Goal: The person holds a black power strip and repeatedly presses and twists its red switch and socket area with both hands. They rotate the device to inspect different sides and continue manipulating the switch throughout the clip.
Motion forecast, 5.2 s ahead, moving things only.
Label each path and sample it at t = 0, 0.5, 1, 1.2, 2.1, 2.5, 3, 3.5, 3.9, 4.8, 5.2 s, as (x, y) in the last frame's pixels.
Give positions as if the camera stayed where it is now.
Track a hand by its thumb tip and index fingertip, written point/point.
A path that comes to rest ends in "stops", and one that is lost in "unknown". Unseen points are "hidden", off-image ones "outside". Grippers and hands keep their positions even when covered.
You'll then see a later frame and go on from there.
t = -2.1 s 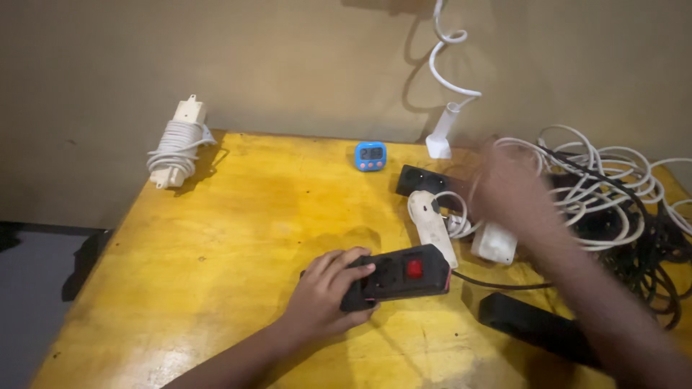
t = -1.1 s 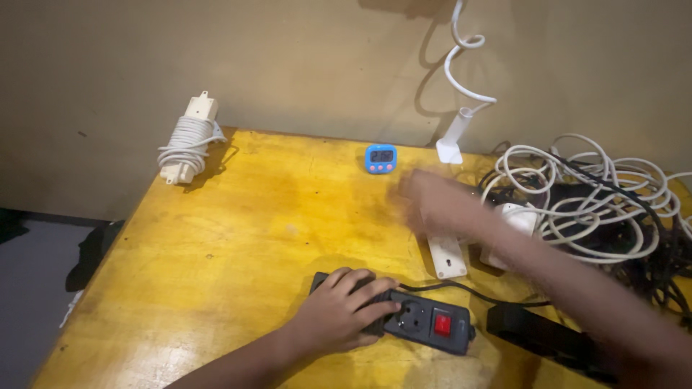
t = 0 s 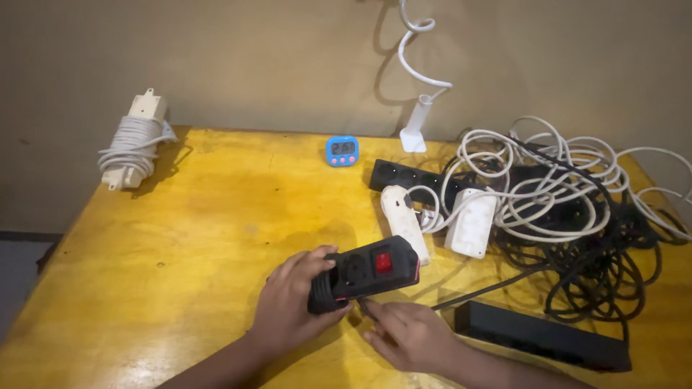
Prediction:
black power strip with red switch and cord: (348, 278) (348, 290) (347, 294) (347, 294) (351, 301) (354, 308) stops
left hand: (344, 308)/(327, 264) (345, 324)/(347, 278) (347, 324)/(351, 284) (350, 327)/(356, 285) (349, 333)/(360, 288) (353, 346)/(369, 290) (354, 350)/(369, 303) (356, 353)/(367, 325) (361, 350)/(358, 328) stops
right hand: (368, 335)/(371, 305) (370, 346)/(365, 313) (371, 345)/(362, 313) (373, 344)/(363, 315) (382, 347)/(367, 322) (388, 362)/(369, 342) (385, 361)/(368, 351) (378, 367)/(361, 351) (371, 350)/(366, 344) (372, 353)/(363, 349) (377, 360)/(371, 349)

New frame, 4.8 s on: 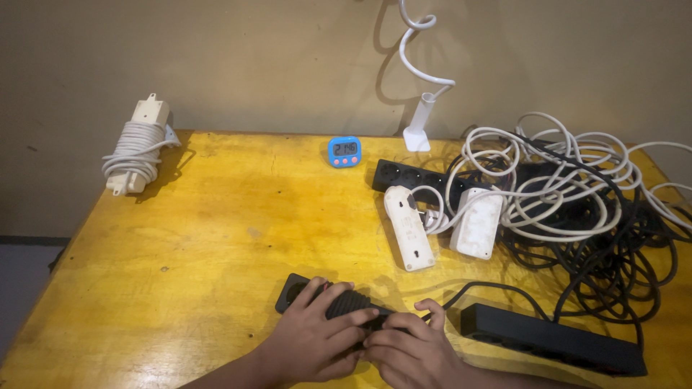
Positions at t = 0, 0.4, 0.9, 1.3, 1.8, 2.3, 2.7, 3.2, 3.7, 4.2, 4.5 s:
left hand: (362, 355)/(360, 332) (363, 353)/(361, 330) (364, 350)/(353, 329) (363, 350)/(358, 326) (363, 351)/(358, 320) (362, 344)/(358, 310) (365, 338)/(363, 304) (360, 347)/(362, 300) (358, 358)/(361, 308) (359, 359)/(365, 305) (360, 358)/(360, 311)
right hand: (376, 357)/(367, 353) (381, 364)/(375, 353) (379, 357)/(374, 347) (374, 349)/(368, 342) (374, 347)/(366, 337) (375, 341)/(365, 329) (377, 334)/(371, 324) (374, 346)/(364, 332) stops

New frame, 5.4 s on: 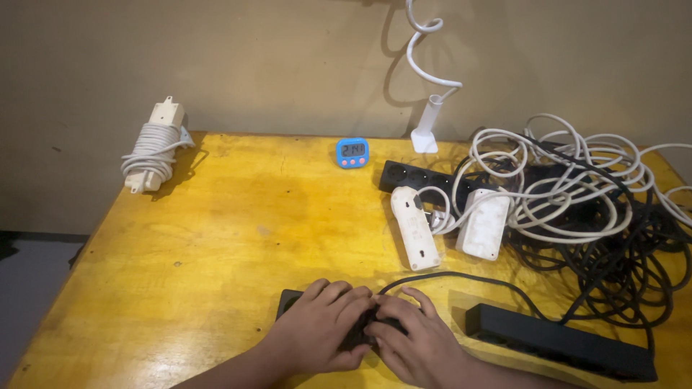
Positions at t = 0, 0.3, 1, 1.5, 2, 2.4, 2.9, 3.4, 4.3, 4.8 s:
black power strip with red switch and cord: (357, 321) (357, 321) (357, 321) (356, 319) (352, 317) (355, 319) (360, 329) (361, 330) (362, 333) (344, 285)
left hand: (363, 352)/(369, 300) (365, 352)/(366, 304) (364, 351)/(367, 300) (367, 363)/(371, 290) (365, 356)/(368, 290) (364, 358)/(370, 293) (361, 366)/(374, 307) (354, 367)/(381, 312) (363, 367)/(365, 315) (353, 313)/(335, 261)
right hand: (379, 343)/(371, 328) (378, 344)/(371, 328) (379, 342)/(371, 325) (382, 341)/(370, 323) (379, 335)/(370, 314) (395, 304)/(379, 290) (398, 302)/(377, 301) (402, 288)/(385, 301) (391, 330)/(379, 315) (386, 324)/(385, 301)

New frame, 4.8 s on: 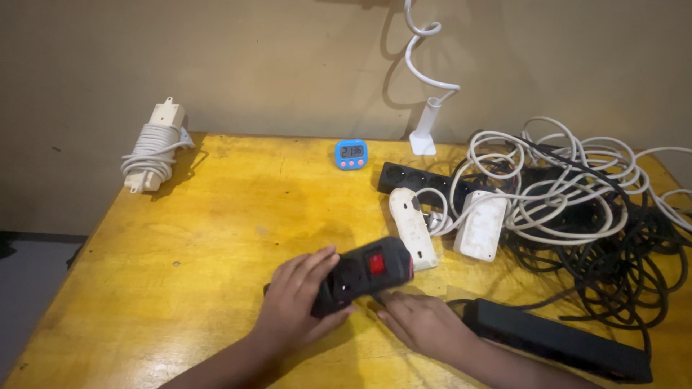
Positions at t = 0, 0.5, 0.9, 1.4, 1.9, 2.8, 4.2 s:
black power strip with red switch and cord: (341, 282) (338, 286) (342, 290) (340, 293) (346, 299) (345, 302) (347, 349)
left hand: (349, 310)/(331, 258) (353, 316)/(343, 259) (354, 325)/(356, 283) (350, 329)/(350, 292) (355, 331)/(375, 288) (353, 341)/(362, 300) (351, 373)/(371, 349)
right hand: (382, 321)/(381, 299) (379, 336)/(368, 310) (381, 342)/(368, 317) (374, 350)/(364, 325) (381, 369)/(363, 332) (372, 360)/(364, 333) outside/(383, 378)

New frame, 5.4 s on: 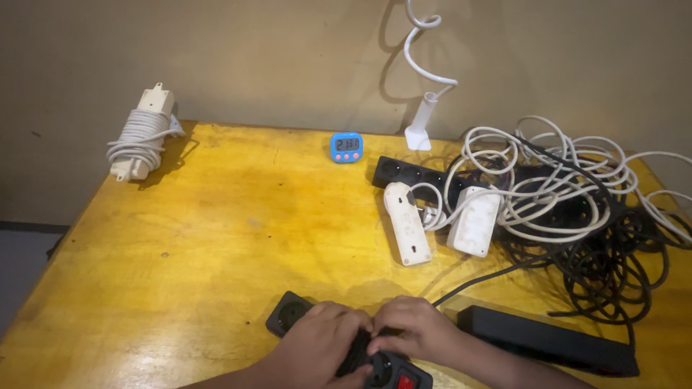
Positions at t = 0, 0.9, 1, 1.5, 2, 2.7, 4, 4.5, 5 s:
black power strip with red switch and cord: (348, 347) (349, 349) (350, 348) (351, 349) (351, 348) (356, 347) (360, 314) (364, 315) (355, 314)
left hand: (368, 375)/(365, 331) outside/(365, 357) outside/(367, 356) outside/(365, 360) outside/(365, 358) (344, 372)/(363, 358) (350, 332)/(359, 328) (353, 327)/(361, 324) (349, 335)/(362, 324)
right hand: (371, 353)/(378, 332) (376, 339)/(384, 327) (375, 338)/(383, 326) (373, 339)/(381, 326) (374, 338)/(380, 325) (385, 324)/(376, 306) outside outside unknown

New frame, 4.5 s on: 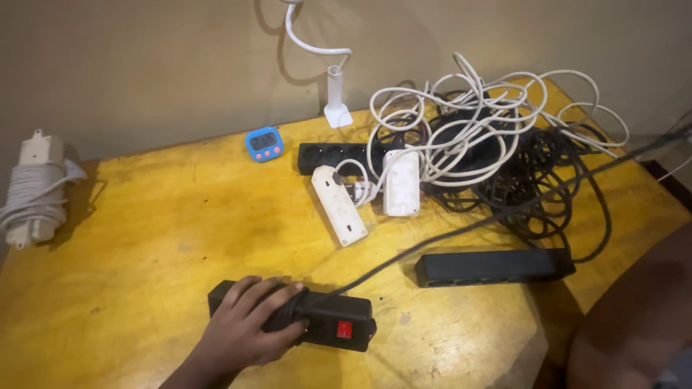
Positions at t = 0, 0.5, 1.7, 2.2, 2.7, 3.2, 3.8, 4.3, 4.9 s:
black power strip with red switch and cord: (292, 314) (293, 314) (294, 339) (293, 338) (292, 334) (288, 331) (296, 330) (296, 322) (282, 302)
left hand: (294, 327)/(299, 323) (293, 336)/(299, 322) (294, 356)/(312, 361) (288, 355)/(308, 349) (287, 355)/(305, 341) (290, 354)/(298, 332) (290, 355)/(293, 333) (299, 353)/(290, 316) (287, 328)/(275, 291)

